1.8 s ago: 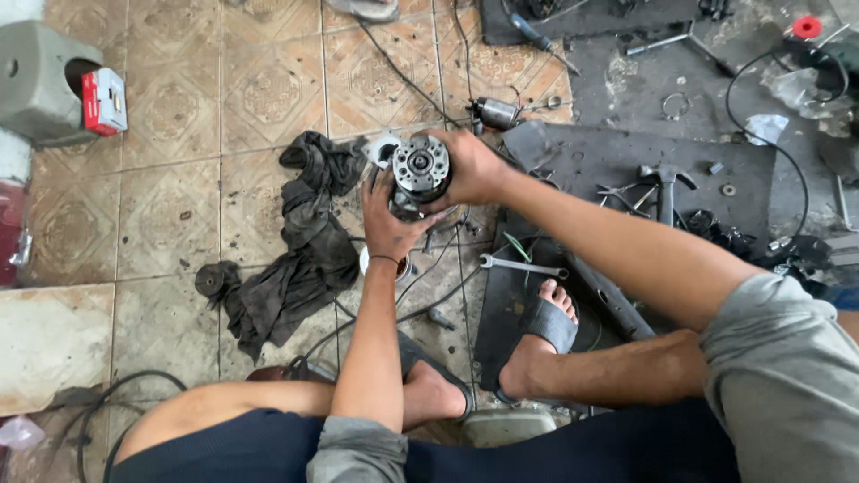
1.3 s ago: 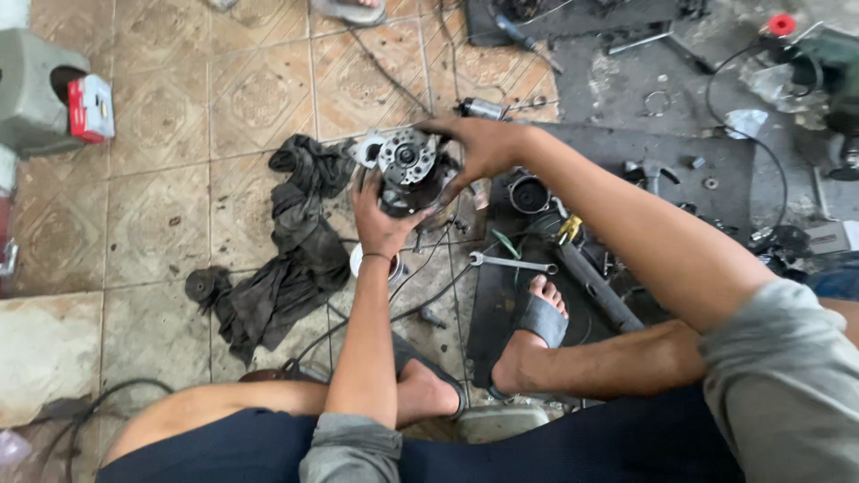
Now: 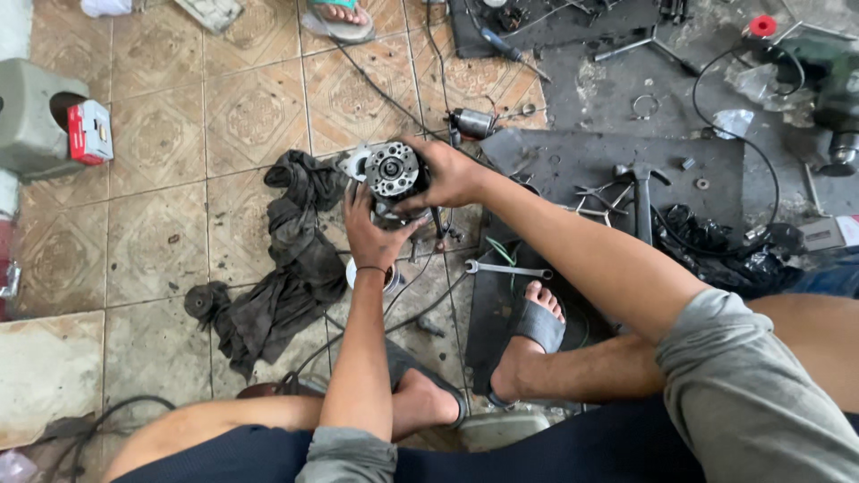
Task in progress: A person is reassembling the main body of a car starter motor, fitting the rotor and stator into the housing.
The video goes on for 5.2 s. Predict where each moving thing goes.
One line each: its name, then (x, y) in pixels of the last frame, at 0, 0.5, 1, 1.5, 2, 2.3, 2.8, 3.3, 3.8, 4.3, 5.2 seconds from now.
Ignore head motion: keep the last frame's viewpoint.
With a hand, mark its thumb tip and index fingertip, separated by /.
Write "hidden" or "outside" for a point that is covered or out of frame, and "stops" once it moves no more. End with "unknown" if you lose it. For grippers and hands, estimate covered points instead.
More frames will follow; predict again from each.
black and silver starter motor assembly: (393, 180) (395, 182) (404, 184) (408, 184) (414, 173) (418, 174) (431, 162) (451, 142) (447, 139) (445, 136) (426, 137)
left hand: (424, 226)/(375, 188) (428, 227)/(376, 185) (433, 217)/(371, 193) (426, 218)/(379, 182) (444, 212)/(379, 187) (438, 219)/(380, 184) (432, 224)/(395, 187) (451, 206)/(416, 182) (436, 200)/(421, 182) (445, 200)/(423, 177) (441, 201)/(403, 178)
right hand: (406, 213)/(395, 145) (407, 208)/(405, 136) (431, 218)/(431, 153) (412, 214)/(425, 163) (419, 217)/(401, 128) (404, 201)/(427, 138) (450, 186)/(437, 133) (458, 134)/(483, 98) (440, 115)/(463, 92) (464, 119)/(469, 90) (426, 112)/(426, 91)

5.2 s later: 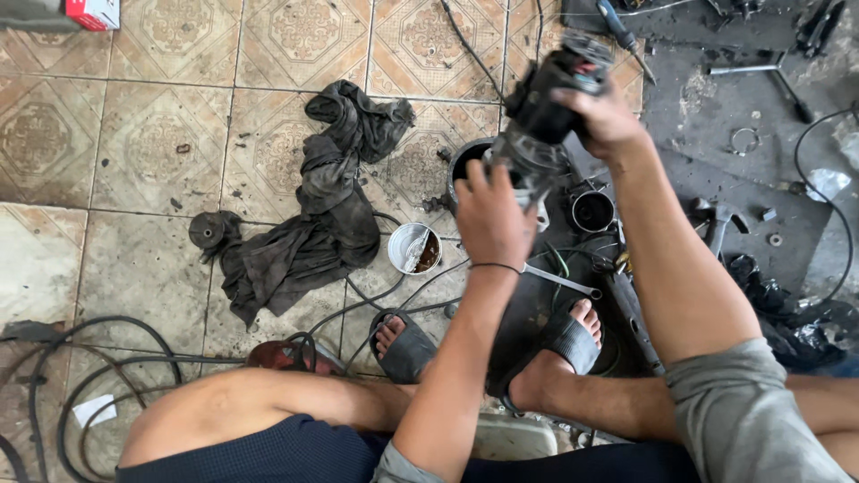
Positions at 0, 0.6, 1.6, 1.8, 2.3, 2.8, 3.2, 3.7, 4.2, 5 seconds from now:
black and silver starter motor assembly: (542, 123) (493, 139) (491, 140) (493, 142) (526, 137) (537, 152) (550, 158) (561, 181) (564, 193) (548, 177)
left hand: (535, 202)/(502, 165) (480, 188)/(456, 169) (474, 194)/(457, 168) (479, 196)/(454, 173) (506, 203)/(489, 167) (541, 247)/(468, 172) (554, 230)/(510, 199) (567, 256)/(557, 228) (542, 255)/(563, 241) (537, 221)/(507, 183)
right hand: (555, 95)/(554, 65) (477, 92)/(495, 73) (489, 110)/(516, 75) (490, 110)/(494, 79) (534, 119)/(538, 88) (575, 129)/(567, 94) (599, 121)/(575, 109) (620, 149)/(589, 134) (609, 164)/(587, 138) (575, 164)/(582, 129)

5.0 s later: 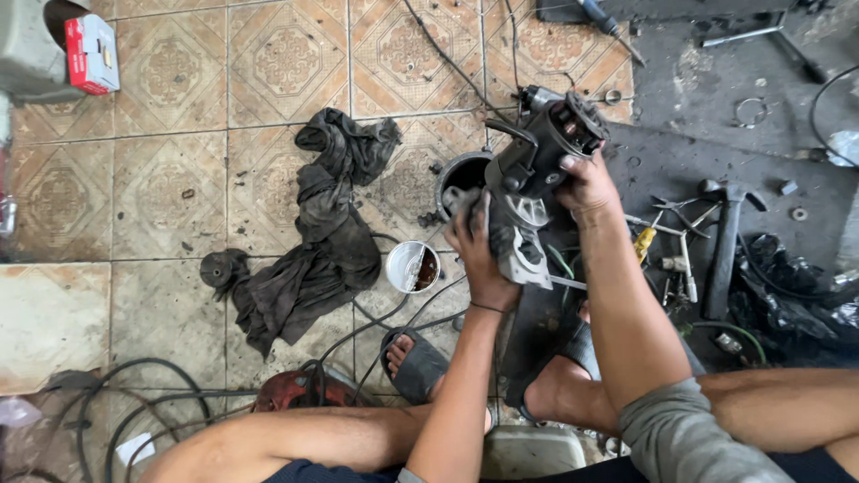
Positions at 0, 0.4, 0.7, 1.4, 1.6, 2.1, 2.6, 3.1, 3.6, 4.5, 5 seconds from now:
black and silver starter motor assembly: (532, 178) (536, 179) (530, 172) (519, 167) (514, 165) (512, 171) (508, 176) (506, 172) (514, 160) (505, 168) (492, 170)
left hand: (523, 226)/(486, 191) (529, 246)/(487, 181) (524, 246)/(485, 177) (508, 226)/(475, 168) (499, 230)/(468, 187) (490, 215)/(468, 199) (472, 201)/(453, 181) (472, 198)/(447, 184) (485, 203)/(434, 194) (416, 169)/(399, 170) (411, 189)/(399, 184)
right hand: (561, 160)/(565, 124) (583, 162)/(565, 122) (576, 158)/(567, 118) (540, 139)/(552, 111) (525, 140)/(540, 112) (523, 143)/(537, 114) (515, 137)/(532, 118) (504, 137)/(534, 108) (514, 149)/(540, 107) (498, 156)/(535, 109) (501, 168)/(521, 119)

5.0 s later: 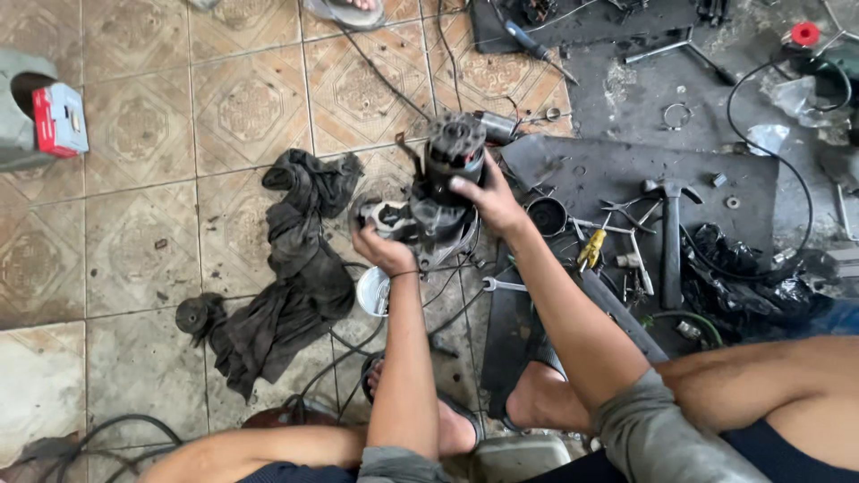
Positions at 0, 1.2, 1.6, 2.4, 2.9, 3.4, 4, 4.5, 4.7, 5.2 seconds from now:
black and silver starter motor assembly: (442, 190) (440, 192) (417, 190) (422, 179) (442, 189) (449, 190) (449, 185) (461, 182) stops
left hand: (369, 215)/(358, 212) (362, 197)/(365, 196) (347, 175)/(344, 168) (382, 156)/(390, 177) (400, 177)/(398, 169) (402, 175)/(398, 178) (398, 175)/(403, 185) (401, 190)/(407, 198) stops
right hand: (446, 187)/(460, 142) (519, 145)/(501, 140) (479, 199)/(472, 184) (427, 208)/(445, 122) (435, 216)/(456, 143) (436, 217)/(451, 152) (440, 216)/(450, 157) (457, 211)/(464, 154) (464, 209)/(469, 141) (451, 208)/(476, 154)

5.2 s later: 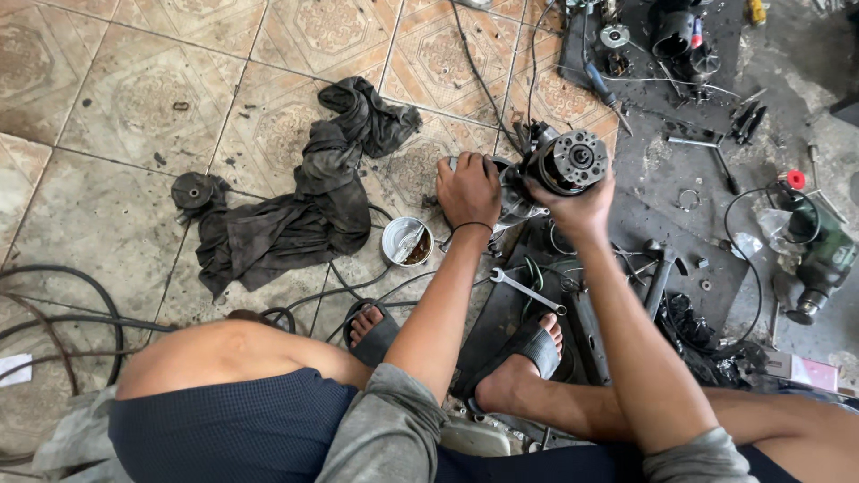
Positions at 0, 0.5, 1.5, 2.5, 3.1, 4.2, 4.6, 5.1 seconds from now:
left hand: (488, 161)/(483, 166) (489, 163)/(483, 166) (485, 171)/(479, 175) (452, 166)/(454, 156) (447, 167)/(455, 168) (455, 168)/(461, 166) (456, 166)/(459, 165) (454, 172)/(459, 173)
right hand: (532, 189)/(580, 151) (531, 190)/(581, 142) (530, 189)/(580, 141) (536, 207)/(583, 152) (525, 172)/(590, 148) (527, 167)/(599, 158) (526, 172)/(590, 150) (526, 181)/(575, 150)

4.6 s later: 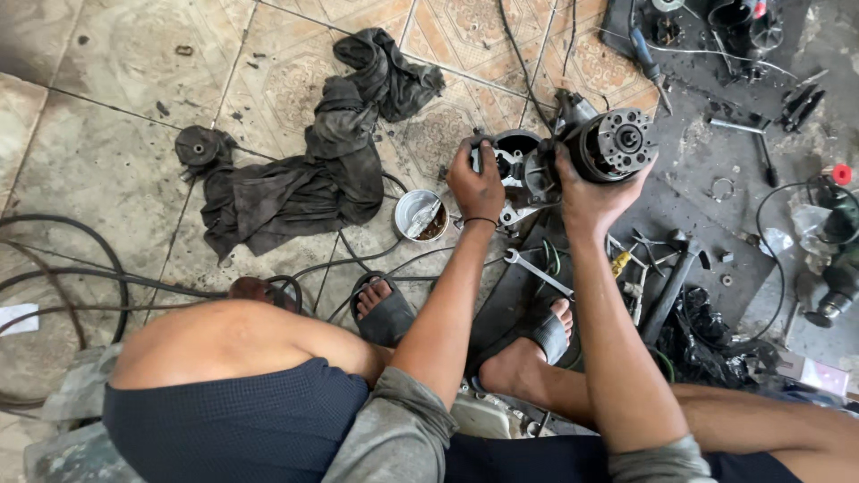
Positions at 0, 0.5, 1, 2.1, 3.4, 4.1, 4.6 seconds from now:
left hand: (482, 141)/(485, 139) (479, 147)/(484, 148) (479, 147)/(484, 147) (483, 154)/(486, 152) (547, 175)/(540, 139) (548, 167)/(543, 142) (544, 190)/(525, 127)
right hand: (559, 153)/(634, 133) (557, 162)/(616, 131) (566, 171)/(612, 131) (569, 168)/(620, 132) (598, 173)/(631, 113) (582, 157)/(637, 106) (581, 148)/(627, 110)

